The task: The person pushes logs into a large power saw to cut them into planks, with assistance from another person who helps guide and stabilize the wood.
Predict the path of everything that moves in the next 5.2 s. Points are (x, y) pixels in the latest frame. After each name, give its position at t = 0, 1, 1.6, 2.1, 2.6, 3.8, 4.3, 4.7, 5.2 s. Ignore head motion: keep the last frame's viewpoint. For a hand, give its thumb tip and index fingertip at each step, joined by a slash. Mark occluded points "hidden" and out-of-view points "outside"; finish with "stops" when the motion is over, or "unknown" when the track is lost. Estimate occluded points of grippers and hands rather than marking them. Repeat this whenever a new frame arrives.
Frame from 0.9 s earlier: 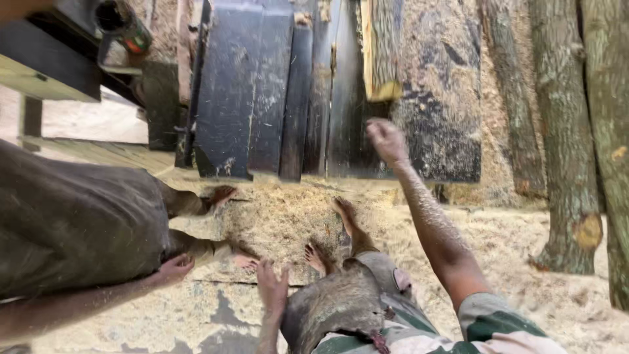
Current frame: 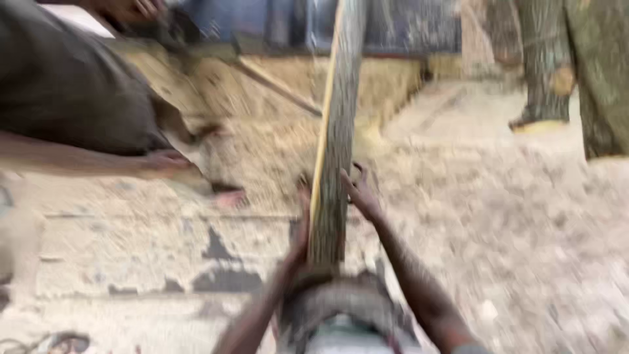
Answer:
long bark-covered log with a sawn side: (336, 133) (326, 184) (312, 116) (285, 48) (296, 15) outside outside hidden hidden
left hand: (309, 227)/(335, 228) (300, 290)/(317, 300) (288, 228)/(298, 232) (323, 185)/(282, 165) (323, 131)/(277, 98) (286, 39)/(247, 2) (248, 1)/outside (262, 98)/(257, 87) (276, 180)/(270, 177)
right hand: (347, 178)/(358, 168) (330, 167)/(342, 154) (317, 97)/(329, 90) (282, 145)/(315, 117) (281, 91)/(319, 68) (314, 66)/(320, 41) (344, 99)/(341, 82) (339, 106)/(335, 91) (346, 113)/(341, 106)

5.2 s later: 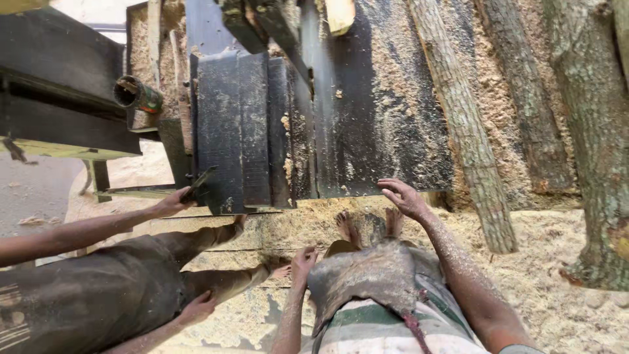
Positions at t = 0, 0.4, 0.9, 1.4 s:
thin bark-edged wood slab: (339, 15) (339, 15) (339, 15) (326, 155)
left hand: (319, 246)/(315, 242) (318, 272)/(313, 267) (318, 249)/(313, 245) (304, 253)/(294, 252)
right hand: (384, 191)/(380, 184) (422, 197)/(425, 187) (419, 222)/(424, 209) (366, 233)/(365, 219)

